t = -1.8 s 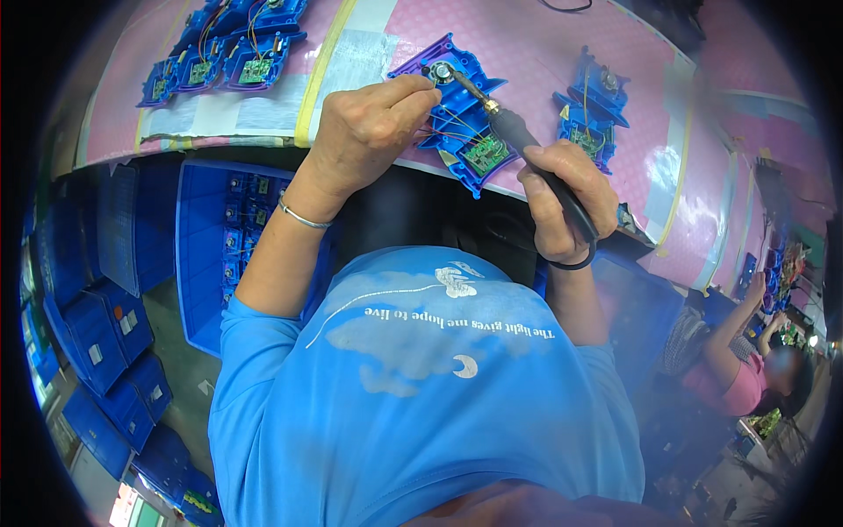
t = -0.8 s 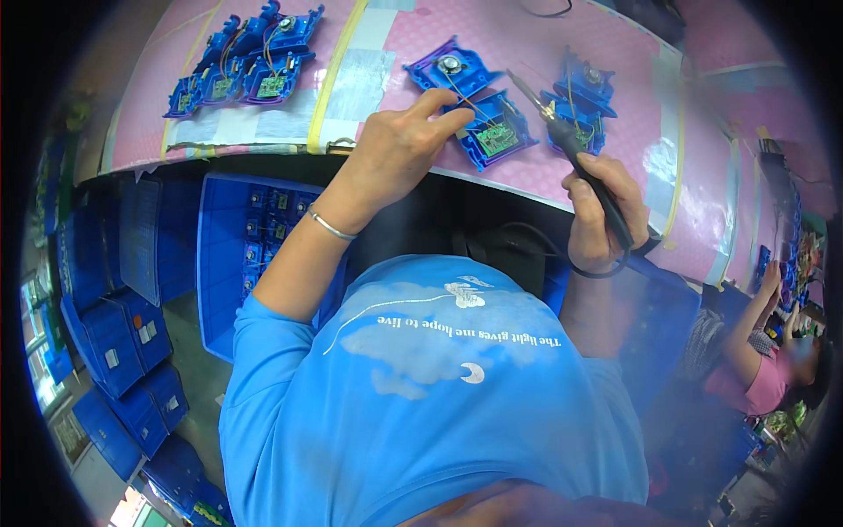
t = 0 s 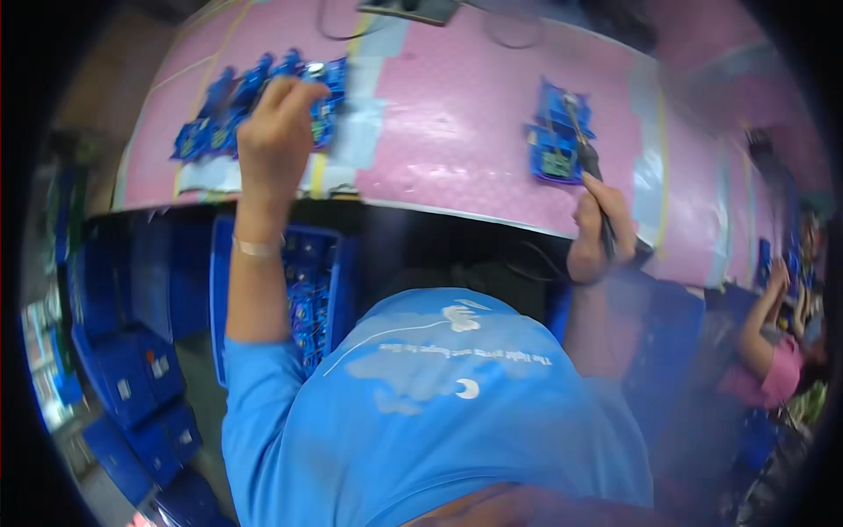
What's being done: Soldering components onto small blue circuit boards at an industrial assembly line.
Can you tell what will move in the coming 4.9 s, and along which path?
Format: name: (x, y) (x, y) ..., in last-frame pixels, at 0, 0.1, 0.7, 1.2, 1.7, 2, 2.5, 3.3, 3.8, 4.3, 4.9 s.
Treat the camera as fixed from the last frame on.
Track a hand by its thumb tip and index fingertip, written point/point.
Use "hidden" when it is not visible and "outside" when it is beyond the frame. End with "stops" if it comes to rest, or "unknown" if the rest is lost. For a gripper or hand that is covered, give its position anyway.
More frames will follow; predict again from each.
black soldering iron: (587, 158) (610, 156) (576, 147) (508, 147) (491, 187) (477, 190) (476, 182) (478, 181) (463, 172) stops
blue plastic housing with circuit board: (560, 134) (560, 134) (527, 148) (450, 160) stops
thin silver solder wire: (478, 226) (487, 230) (512, 151) (461, 147) (403, 145) (408, 146) (409, 147) (412, 142) (403, 143) (406, 142) (407, 158)
left hand: (310, 105)/(329, 95) (439, 168)/(472, 158) (497, 154)/(518, 138) (384, 162)/(388, 134) (404, 154)/(404, 130) (406, 157)/(404, 128) (407, 154)/(405, 125) (407, 154)/(401, 124) (398, 156)/(394, 125) (405, 151)/(399, 119) (394, 157)/(379, 120)
right hand: (582, 195)/(581, 178) (589, 185)/(594, 167) (541, 188)/(557, 162) (496, 200)/(494, 180) (508, 241)/(498, 215) (496, 237)/(484, 210) (496, 228)/(484, 202) (499, 231)/(490, 201) (485, 215)/(478, 189) stops

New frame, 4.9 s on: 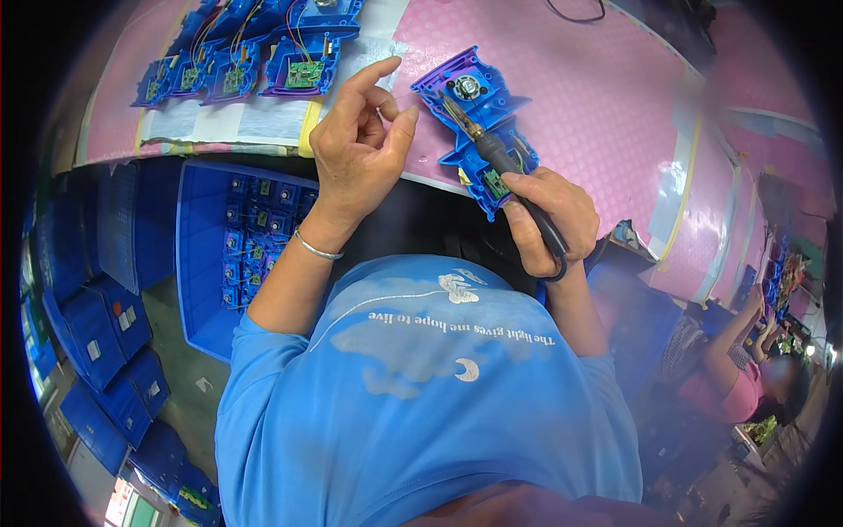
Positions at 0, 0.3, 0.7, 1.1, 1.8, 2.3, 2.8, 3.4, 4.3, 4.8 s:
black soldering iron: (494, 153) (500, 152) (500, 152) (499, 151) (500, 151) (507, 159) (524, 166) (551, 169) (578, 166) (546, 162)
thin silver solder wire: (427, 119) (426, 131) (425, 143) (431, 136) (438, 136) (433, 131) hidden hidden hidden (459, 147)
left hand: (409, 114)/(401, 68) (424, 125)/(439, 109) (429, 124)/(438, 110) (429, 120)/(434, 111) (423, 122)/(430, 110) (423, 122)/(433, 108) (434, 134)/(448, 120) (451, 123)/(466, 103) (469, 124)/(493, 113) (445, 130)/(461, 118)
right hand: (510, 205)/(512, 178) (519, 207)/(518, 174) (520, 206)/(520, 173) (517, 206)/(517, 172) (517, 205)/(518, 171) (527, 219)/(529, 186) (541, 227)/(546, 195) (565, 228)/(574, 199) (588, 220)/(600, 191) (566, 213)/(572, 185)

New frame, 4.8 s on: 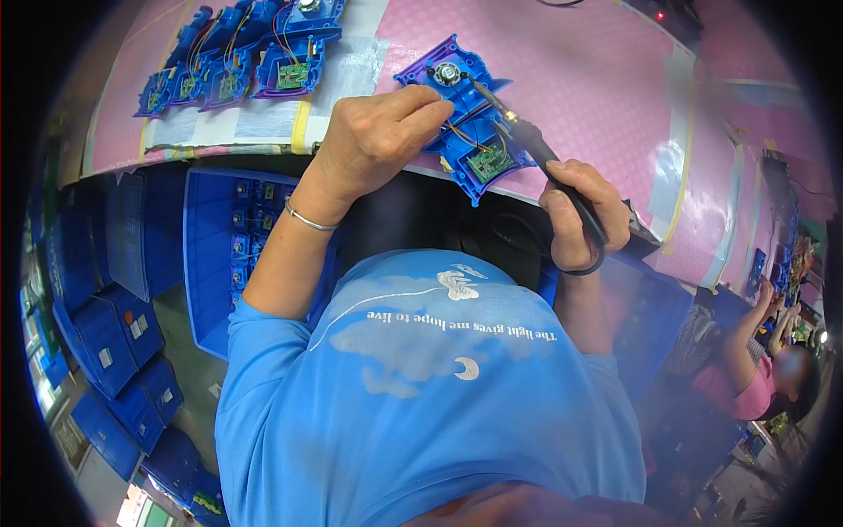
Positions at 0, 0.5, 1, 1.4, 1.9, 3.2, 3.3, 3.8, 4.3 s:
black soldering iron: (531, 141) (515, 139) (506, 134) (504, 133) (527, 134) (534, 135) (534, 134) (513, 139) (607, 165)
thin silver solder wire: (445, 134) (450, 131) (449, 130) (448, 132) (444, 129) (444, 125) (442, 125) (486, 162) (535, 211)
left hand: (432, 120)/(445, 106) (436, 120)/(445, 104) (435, 121)/(442, 103) (435, 121)/(442, 103) (433, 120)/(440, 104) (432, 120)/(442, 103) (433, 122)/(442, 107) (490, 229)/(501, 208) (439, 137)/(468, 121)
right hand: (557, 192)/(559, 161) (544, 190)/(540, 157) (536, 182)/(532, 152) (533, 182)/(525, 151) (555, 189)/(554, 158) (560, 189)/(560, 160) (559, 188)/(557, 160) (492, 212)/(498, 193) (587, 237)/(590, 213)

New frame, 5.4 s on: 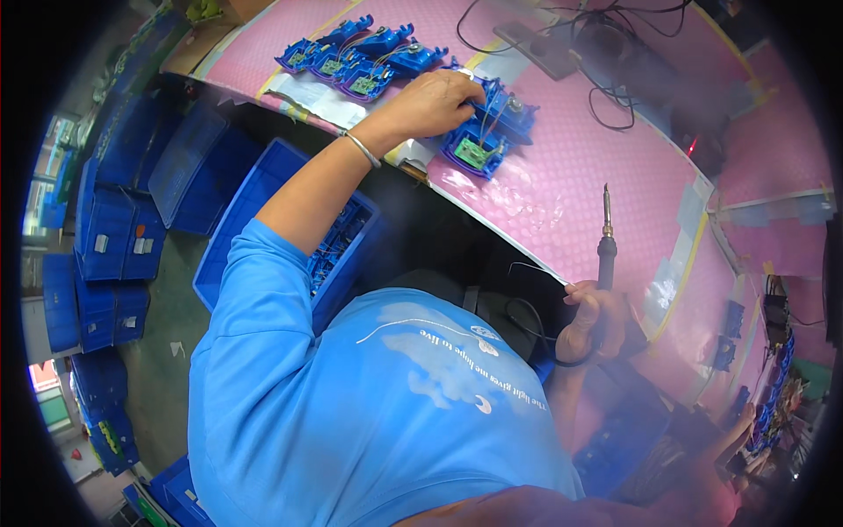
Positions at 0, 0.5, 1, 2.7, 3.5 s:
black soldering iron: (606, 254) (602, 254) (603, 248) (558, 185) (554, 198)
blue plastic housing with circuit board: (441, 95) (438, 103) (444, 106) (279, 231) hidden
blue plastic housing with circuit board: (491, 132) (497, 139) (499, 145) (301, 225) hidden
left hand: (472, 111)/(475, 100) (481, 128)/(488, 119) (480, 135)/(483, 131) (294, 223)/(295, 221) (328, 186)/(327, 182)
right hand: (594, 297)/(578, 294) (591, 296)/(576, 294) (587, 290)/(586, 287) (559, 236)/(574, 237) (546, 242)/(553, 247)

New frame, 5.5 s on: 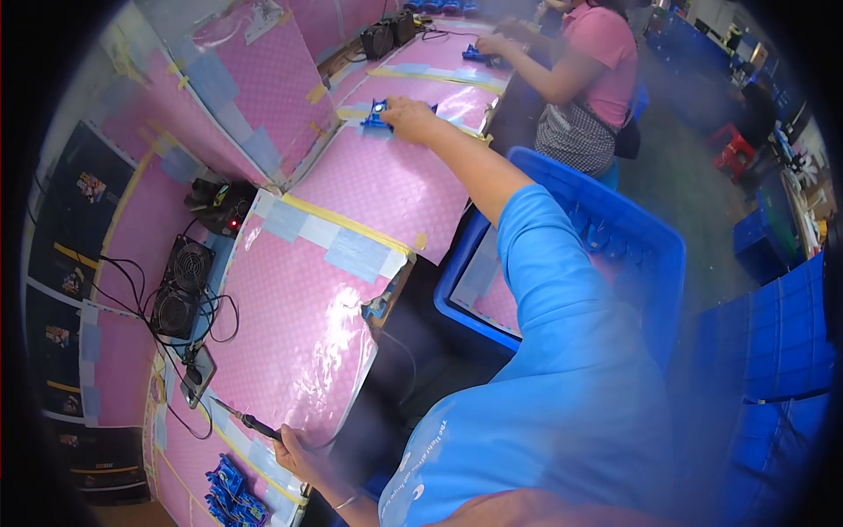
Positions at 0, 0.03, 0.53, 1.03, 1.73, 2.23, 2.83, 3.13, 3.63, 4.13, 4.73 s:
black soldering iron: (257, 426) (257, 424) (260, 424) (273, 431) (303, 329) (302, 375) (287, 403) (282, 397) (286, 386) (317, 397) (314, 397)
blue plastic housing with circuit board: (393, 116) (390, 119) (307, 294) (291, 365) (295, 359) (294, 410) (284, 424) stops
thin silver solder wire: hidden hidden hidden hidden hidden hidden (304, 439) (318, 437) (278, 427) (285, 426) (289, 427)
left hand: (280, 426)/(298, 443) (280, 425)/(298, 443) (281, 423)/(299, 436) (300, 433)/(313, 430) (296, 369)/(296, 366) (308, 459)/(312, 450) (318, 447)/(315, 432) (314, 443)/(329, 432) (284, 437)/(286, 442) (292, 435)/(295, 443) (297, 435)/(299, 444)
right hand: (398, 124)/(387, 120) (392, 130)/(383, 125) (300, 324)/(298, 318) (324, 438)/(293, 452) (335, 387)/(312, 351) (344, 429)/(320, 398) (322, 428)/(318, 428) (317, 421)/(310, 419) (326, 407)/(309, 403) (349, 401)/(327, 392) (345, 399)/(324, 392)

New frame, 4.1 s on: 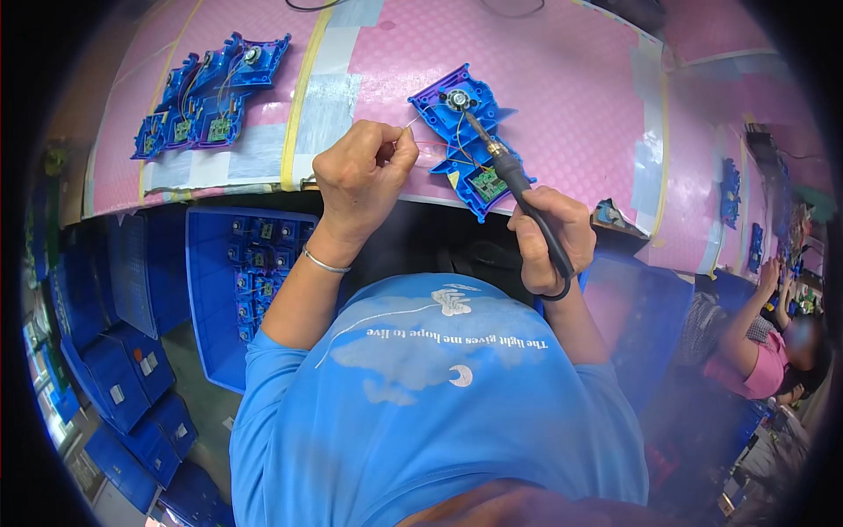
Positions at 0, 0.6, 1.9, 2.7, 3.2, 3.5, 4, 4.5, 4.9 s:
black soldering iron: (510, 171) (502, 164) (487, 156) stops
thin silver solder wire: (416, 120) (415, 126) hidden (367, 122) (409, 144) (432, 157) stops
right hand: (522, 221)/(532, 192) (516, 210)/(521, 182) (507, 196)/(508, 168) (503, 196)/(508, 173) (512, 194)/(517, 167) stops

